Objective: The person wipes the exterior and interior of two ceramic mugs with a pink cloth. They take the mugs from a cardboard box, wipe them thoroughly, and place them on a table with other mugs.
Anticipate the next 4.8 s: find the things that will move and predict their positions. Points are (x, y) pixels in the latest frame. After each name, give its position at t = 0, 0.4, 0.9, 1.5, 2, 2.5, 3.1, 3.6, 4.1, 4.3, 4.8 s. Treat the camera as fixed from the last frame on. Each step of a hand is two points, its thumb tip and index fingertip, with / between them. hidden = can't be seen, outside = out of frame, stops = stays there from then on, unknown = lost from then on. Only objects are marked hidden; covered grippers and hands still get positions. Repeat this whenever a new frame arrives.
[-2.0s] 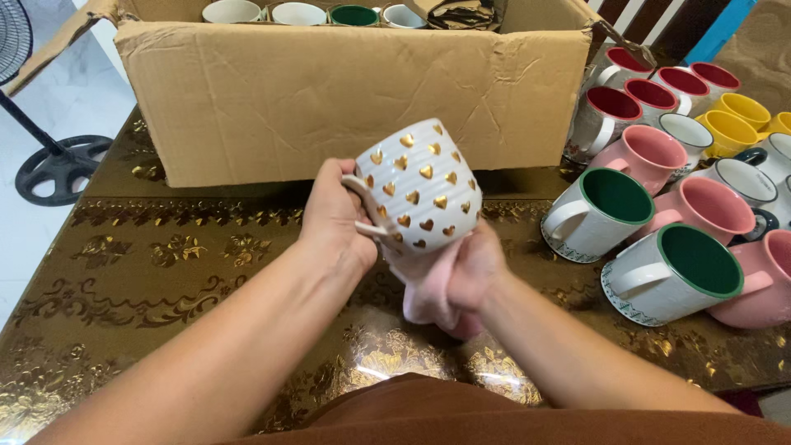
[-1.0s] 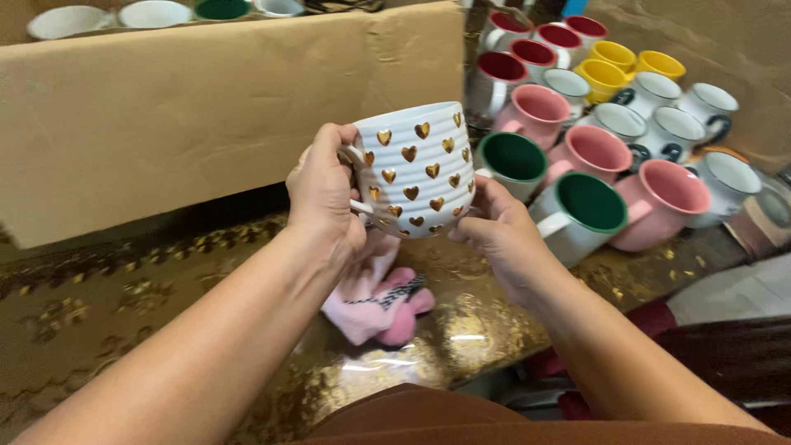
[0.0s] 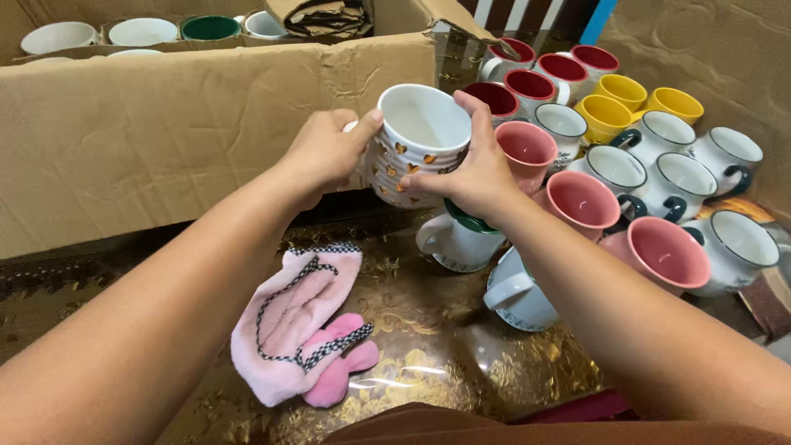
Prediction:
white mug with gold hearts: (418, 145) (420, 140) (433, 154) (448, 154) (448, 155) (454, 161) stops
left hand: (376, 117)/(359, 154) (382, 115)/(380, 145) (405, 136)/(402, 160) (419, 138)/(417, 161) (426, 144)/(407, 156) (392, 207)/(364, 141) (269, 264)/(217, 191) (200, 271)/(143, 189) (209, 163)/(153, 68) (224, 112)/(173, 21) (246, 105)/(223, 30)
right hand: (407, 184)/(458, 93) (416, 179)/(468, 91) (438, 235)/(475, 150) (439, 235)/(467, 163) (447, 212)/(470, 165) (413, 213)/(431, 160) (277, 257)/(293, 189) (209, 266)/(233, 194) (217, 155)/(237, 82) (225, 109)/(247, 43) (240, 52)/(254, 8)

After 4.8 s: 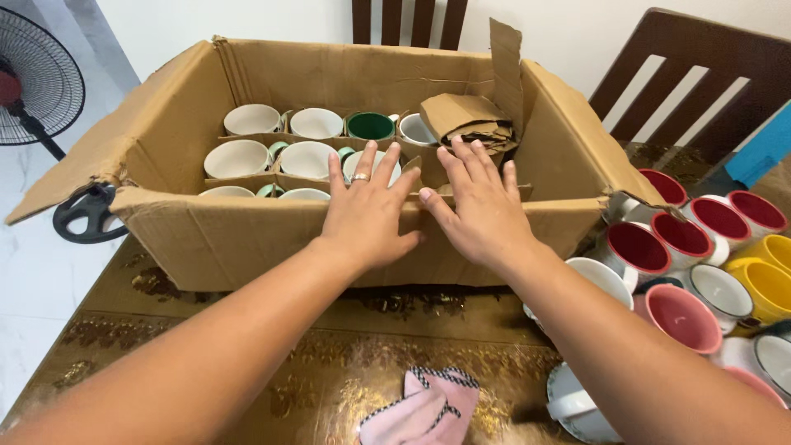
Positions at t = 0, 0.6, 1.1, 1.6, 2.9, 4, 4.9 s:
white mug with gold hearts: (418, 130) (418, 130) (417, 120) (423, 126) (428, 141) (472, 114) (487, 284)
folded cardboard packing piece: (470, 124) (470, 124) (470, 124) (478, 108) (480, 110) hidden (453, 143)
left hand: (416, 240)/(414, 170) (417, 231)/(401, 205) (415, 225)/(398, 202) (414, 221)/(399, 199) (416, 225)/(403, 196) (422, 232)/(400, 212) (394, 249)/(397, 191)
right hand: (427, 196)/(446, 150) (408, 166)/(415, 131) (430, 151)/(421, 126) (434, 147)/(432, 140) (421, 151)/(433, 143) (487, 86)/(492, 99) (484, 320)/(499, 311)

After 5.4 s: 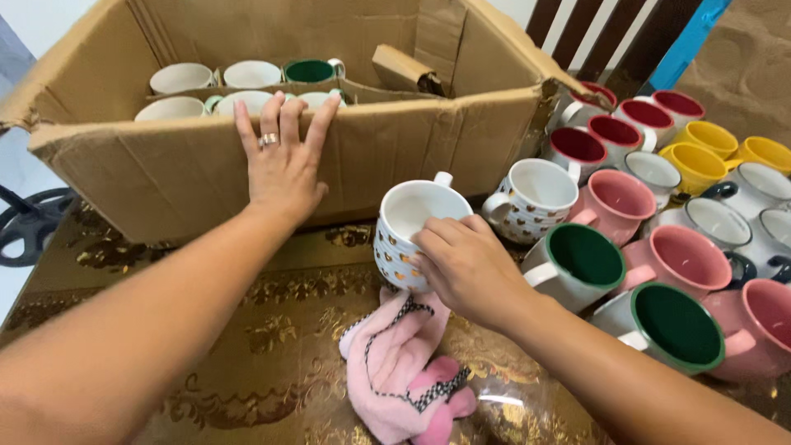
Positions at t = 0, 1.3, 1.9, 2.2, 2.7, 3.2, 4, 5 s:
white mug with gold hearts: (420, 235) (373, 238) (365, 251) (369, 264) (351, 347) (361, 352) (375, 366) (341, 334)
pink cloth with checkered trim: (403, 367) (403, 367) (403, 367) (403, 367) (403, 367) (403, 367) (441, 364) (391, 344)
large open cardboard box: (297, 117) (292, 146) (276, 150) (302, 150) stops
left hand: (325, 187)/(332, 97) (311, 185)/(317, 102) (313, 205)/(314, 121) (327, 239)/(329, 169) (312, 282)/(349, 248) (310, 332)/(311, 306) (320, 384)/(309, 385) (299, 309)/(310, 332)
right hand: (416, 265)/(420, 251) (362, 261)/(364, 253) (368, 282)/(363, 242) (387, 285)/(375, 277) (393, 347)/(387, 349) (448, 386)/(436, 346) (465, 355)/(451, 337) (359, 293)/(365, 274)

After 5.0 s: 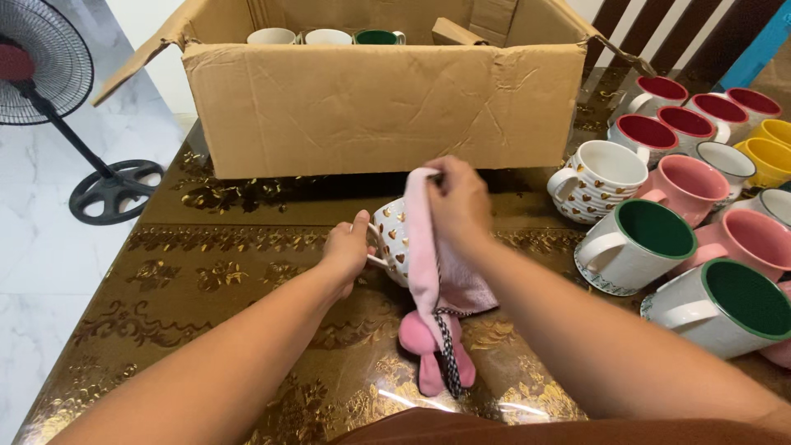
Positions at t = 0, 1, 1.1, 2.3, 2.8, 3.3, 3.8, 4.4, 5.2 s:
white mug with gold hearts: (398, 240) (407, 236) (396, 237) (400, 238) (407, 233) (405, 230) (419, 230) stops
left hand: (365, 211)/(370, 237) (368, 211)/(371, 236) (370, 212)/(375, 237) (370, 212)/(374, 236) (402, 228)/(365, 187) (421, 273)/(387, 191) (420, 282)/(390, 193) (416, 278)/(396, 192) (418, 274)/(409, 183)
right hand: (425, 181)/(430, 169) (431, 197)/(437, 180) (403, 218)/(410, 182) (420, 208)/(431, 178) (431, 199)/(444, 188) (414, 210)/(431, 173) (437, 202)/(452, 177) (433, 205)/(453, 175) (441, 208)/(432, 203)

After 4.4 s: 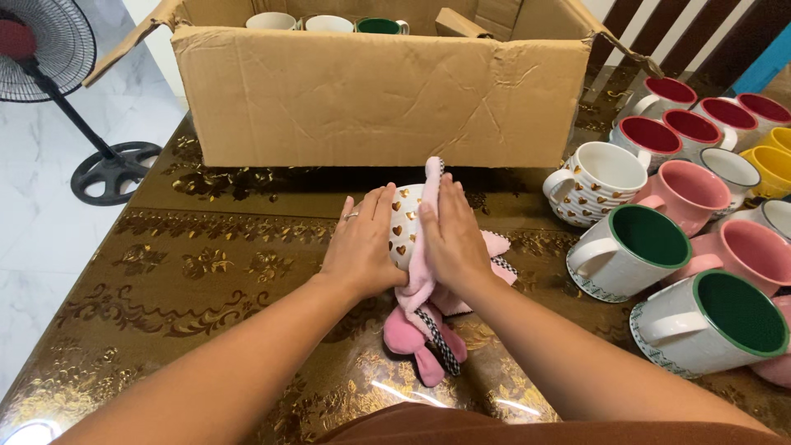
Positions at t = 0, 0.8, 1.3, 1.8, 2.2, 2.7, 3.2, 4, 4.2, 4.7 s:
white mug with gold hearts: (408, 226) (412, 223) (407, 214) (401, 209) (417, 205) (436, 199) (438, 199) (422, 207) stops
pink cloth with checkered trim: (428, 278) (431, 283) (431, 272) (430, 264) (448, 250) (459, 288) (457, 273) (447, 257) (423, 248) (446, 263)
left hand: (404, 276)/(387, 188) (405, 271)/(401, 179) (412, 258)/(397, 168) (411, 257)/(388, 162) (423, 264)/(393, 150) (434, 265)/(403, 130) (430, 265)/(418, 141) (424, 267)/(397, 160) (420, 233)/(386, 144) (424, 273)/(401, 158)
right hand: (424, 203)/(447, 173) (433, 205)/(425, 200) (432, 187)/(437, 164) (415, 203)/(435, 160) (453, 173)/(448, 143) (480, 176)/(423, 176) (480, 170)/(454, 167) (452, 175)/(451, 179) (395, 211)/(423, 154) (458, 170)/(453, 169)

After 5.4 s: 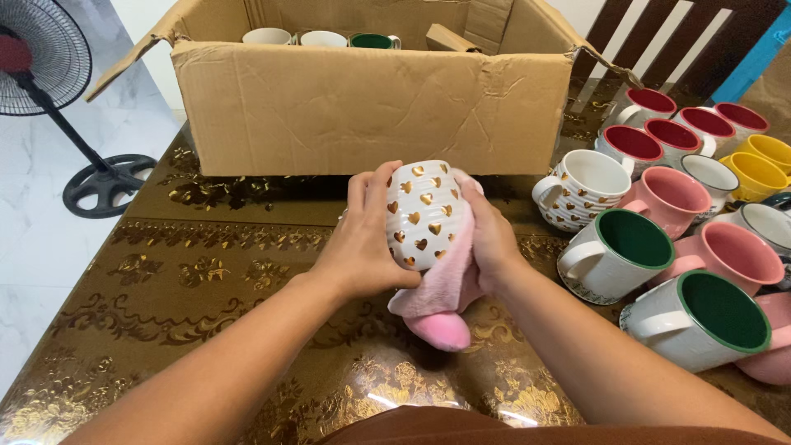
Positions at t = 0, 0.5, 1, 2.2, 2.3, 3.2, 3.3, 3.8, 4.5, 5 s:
white mug with gold hearts: (425, 214) (427, 206) (434, 207) (401, 211) (398, 211) (407, 212) (401, 212) (409, 208) (416, 202) (424, 200)
pink cloth with checkered trim: (445, 274) (449, 275) (453, 293) (428, 265) (430, 262) (434, 262) (428, 262) (437, 261) (441, 285) (448, 287)
left hand: (415, 277)/(397, 163) (415, 269)/(393, 154) (413, 273)/(394, 150) (415, 234)/(382, 148) (417, 263)/(386, 161) (425, 268)/(394, 163) (423, 260)/(391, 161) (423, 266)/(388, 156) (424, 262)/(377, 157) (419, 260)/(380, 152)
right hand: (472, 183)/(443, 186) (477, 184)/(443, 186) (452, 216)/(431, 210) (392, 213)/(404, 163) (409, 192)/(430, 146) (424, 179)/(446, 144) (407, 190)/(429, 140) (433, 173)/(442, 141) (456, 219)/(479, 187) (485, 183)/(458, 195)

